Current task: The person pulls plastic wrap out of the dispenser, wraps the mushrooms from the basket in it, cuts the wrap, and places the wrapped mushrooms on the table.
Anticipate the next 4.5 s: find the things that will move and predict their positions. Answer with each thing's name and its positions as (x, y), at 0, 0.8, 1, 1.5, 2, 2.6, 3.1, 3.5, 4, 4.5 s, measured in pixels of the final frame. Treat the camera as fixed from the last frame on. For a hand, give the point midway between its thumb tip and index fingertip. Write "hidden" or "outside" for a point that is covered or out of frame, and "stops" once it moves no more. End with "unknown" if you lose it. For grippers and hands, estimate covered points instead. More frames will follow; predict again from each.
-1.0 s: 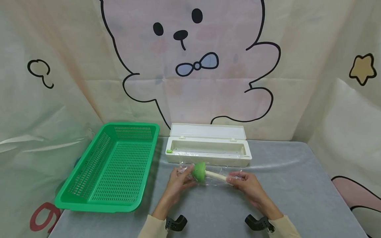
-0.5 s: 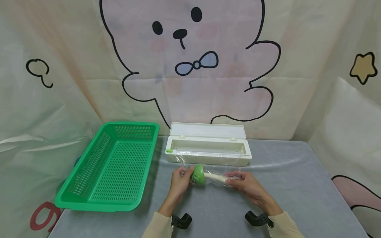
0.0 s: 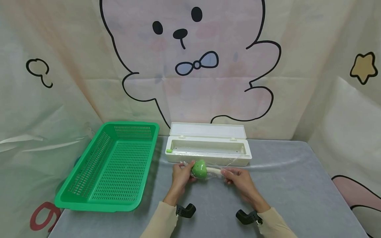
green-capped toy mushroom with white stem: (205, 170) (207, 166) (208, 165) (207, 152) (208, 143) (208, 142) (208, 142) (207, 143) stops
clear plastic wrap sheet: (214, 167) (214, 164) (215, 162) (215, 152) (216, 146) stops
left hand: (193, 164) (203, 162) (203, 162) (203, 150) (204, 141) (204, 140) (204, 140) (203, 141) stops
right hand: (225, 172) (223, 167) (224, 167) (226, 152) (228, 142) (228, 140) (229, 140) (229, 141) (229, 142) (229, 144)

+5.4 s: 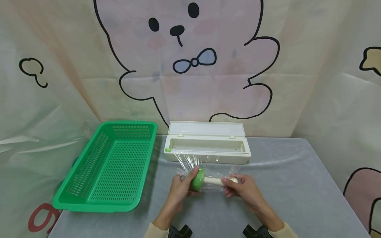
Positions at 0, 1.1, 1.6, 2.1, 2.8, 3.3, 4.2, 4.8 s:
green-capped toy mushroom with white stem: (204, 180) (203, 167) (204, 166) (200, 167) stops
clear plastic wrap sheet: (210, 170) (211, 165) (211, 164) (212, 163) (187, 166) stops
small green slide cutter of the wrap dispenser: (168, 149) (168, 149) (168, 149) (168, 149) (168, 149) (176, 150) stops
left hand: (198, 174) (198, 165) (199, 167) (185, 161) (174, 149) (179, 152) stops
right hand: (225, 182) (223, 172) (229, 172) (242, 165) (243, 151) (243, 151) (186, 150) (184, 152)

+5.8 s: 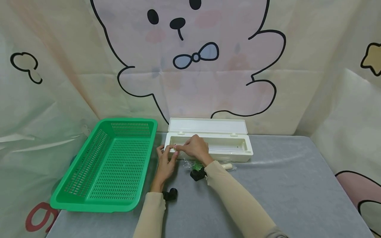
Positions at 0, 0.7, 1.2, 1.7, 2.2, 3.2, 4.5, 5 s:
small green slide cutter of the wrap dispenser: (178, 148) (180, 149) (185, 150) (186, 150) (187, 149) (205, 150) (240, 150) (249, 151)
right hand: (182, 152) (183, 151) (185, 150) (187, 150) (188, 150) (208, 151) (244, 152) (254, 153)

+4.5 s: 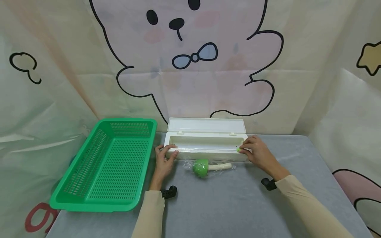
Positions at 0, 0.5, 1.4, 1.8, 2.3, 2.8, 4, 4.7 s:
green-capped toy mushroom with white stem: (207, 168) (207, 168) (207, 168) (210, 169) (212, 167) (212, 167) (217, 162) (212, 160)
clear plastic wrap sheet: (213, 163) (213, 163) (214, 163) (214, 164) (216, 162) (214, 162) (215, 158) (210, 154)
small green slide cutter of the wrap dispenser: (239, 149) (248, 150) stops
left hand: (179, 150) (180, 150) (172, 154) (184, 167) (192, 162) (195, 160) (200, 160) (189, 154)
right hand: (243, 152) (253, 152) (237, 165) (233, 166) (231, 167) (230, 168) (231, 159) (232, 156)

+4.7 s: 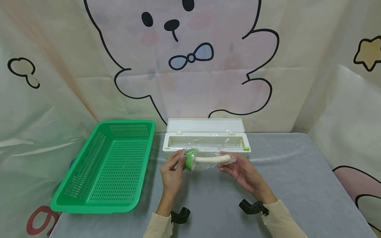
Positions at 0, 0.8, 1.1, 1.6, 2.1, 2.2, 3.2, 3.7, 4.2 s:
green-capped toy mushroom with white stem: (201, 160) (204, 163) (204, 164) (202, 168) (200, 168) (199, 167) (199, 166) stops
clear plastic wrap sheet: (208, 154) (210, 157) (211, 158) (209, 163) (207, 163) stops
left hand: (187, 154) (193, 156) (197, 156) (196, 155) (195, 155) (198, 156) (199, 158) (200, 157) (198, 152)
right hand: (231, 155) (231, 158) (230, 155) (224, 155) (223, 156) (223, 156) (212, 164) stops

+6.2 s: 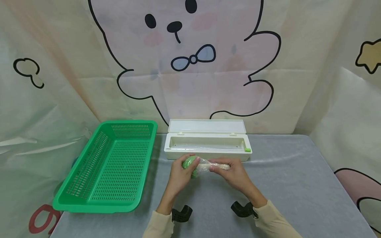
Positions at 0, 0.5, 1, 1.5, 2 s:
left hand: (202, 157) (202, 161) (204, 161) (203, 164) (206, 168)
right hand: (212, 166) (212, 167) (212, 166) (212, 170) (216, 176)

